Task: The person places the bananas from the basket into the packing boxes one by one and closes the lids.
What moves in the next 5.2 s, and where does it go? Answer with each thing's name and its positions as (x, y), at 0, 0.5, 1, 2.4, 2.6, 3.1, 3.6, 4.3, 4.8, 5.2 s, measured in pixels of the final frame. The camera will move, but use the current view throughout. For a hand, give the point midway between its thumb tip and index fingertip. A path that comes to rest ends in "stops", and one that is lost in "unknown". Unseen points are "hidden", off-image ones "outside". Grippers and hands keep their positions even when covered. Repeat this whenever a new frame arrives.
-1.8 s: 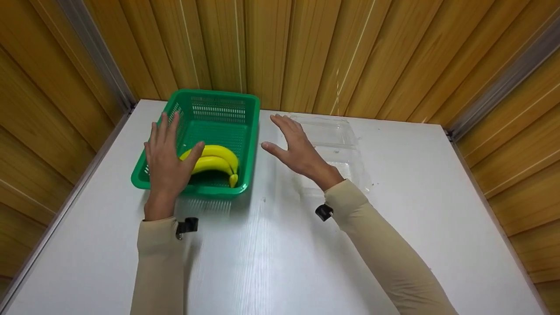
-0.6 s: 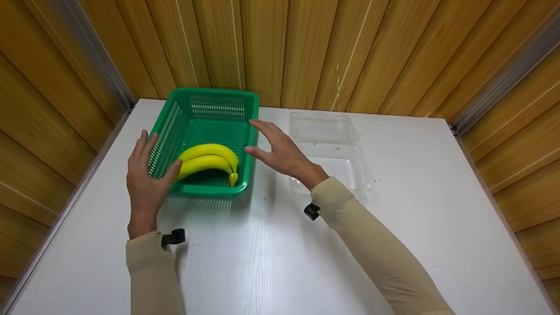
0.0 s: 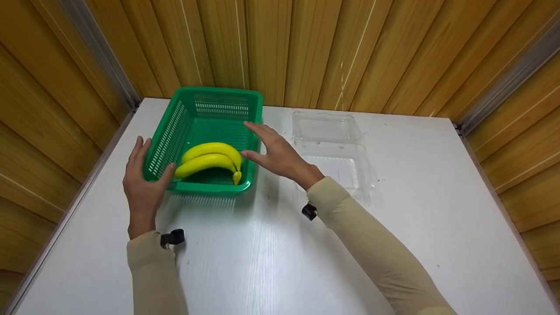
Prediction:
bunch of yellow bananas: (213, 157) (213, 157) (213, 157) (210, 156) (210, 156) (210, 156) (208, 156) (207, 145) (204, 133) (207, 127)
left hand: (165, 154) (164, 160) (164, 164) (159, 165) stops
right hand: (247, 141) (240, 141) (237, 140) (221, 154) (220, 154) (218, 155) (219, 157) (219, 145) (219, 135) (224, 130)

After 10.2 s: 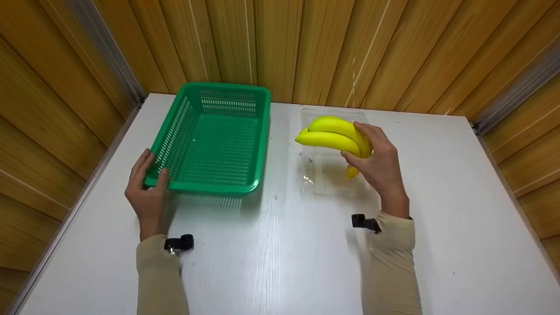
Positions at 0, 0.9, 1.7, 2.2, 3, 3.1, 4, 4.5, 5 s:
bunch of yellow bananas: (337, 136) (346, 141) (347, 145) (346, 147) (346, 149) (346, 149) (344, 153) stops
right hand: (353, 141) (362, 144) (362, 148) (362, 150) (361, 152) (361, 152) (359, 155) stops

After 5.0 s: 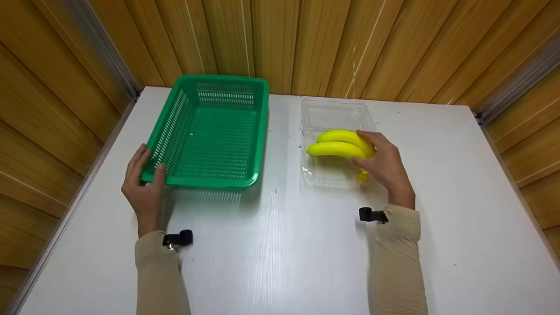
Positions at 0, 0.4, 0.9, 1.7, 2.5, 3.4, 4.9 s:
right hand: (359, 148) (358, 149) (356, 150) (357, 151) (358, 151) (366, 144) (388, 142)

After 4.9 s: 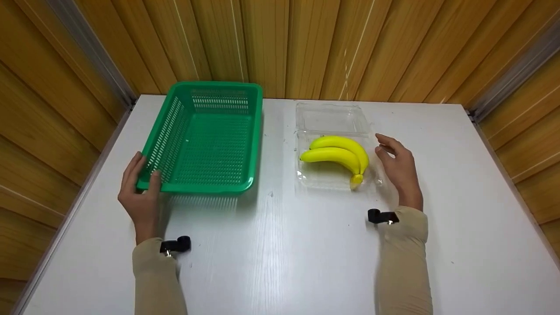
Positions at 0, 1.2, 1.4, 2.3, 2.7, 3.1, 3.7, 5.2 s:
left hand: (154, 166) (153, 166) (153, 166) (144, 156) (156, 147) (179, 139) (216, 134) (282, 133)

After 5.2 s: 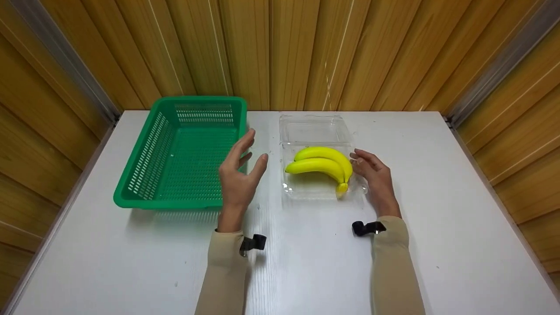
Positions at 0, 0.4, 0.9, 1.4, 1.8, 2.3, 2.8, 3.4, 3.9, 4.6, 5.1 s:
left hand: (264, 145) (273, 145) (281, 149) (284, 155) (286, 160) (286, 164) stops
right hand: (362, 157) (361, 157) (361, 157) (361, 157) (361, 157) (361, 157) (361, 157) (361, 156) (358, 150) stops

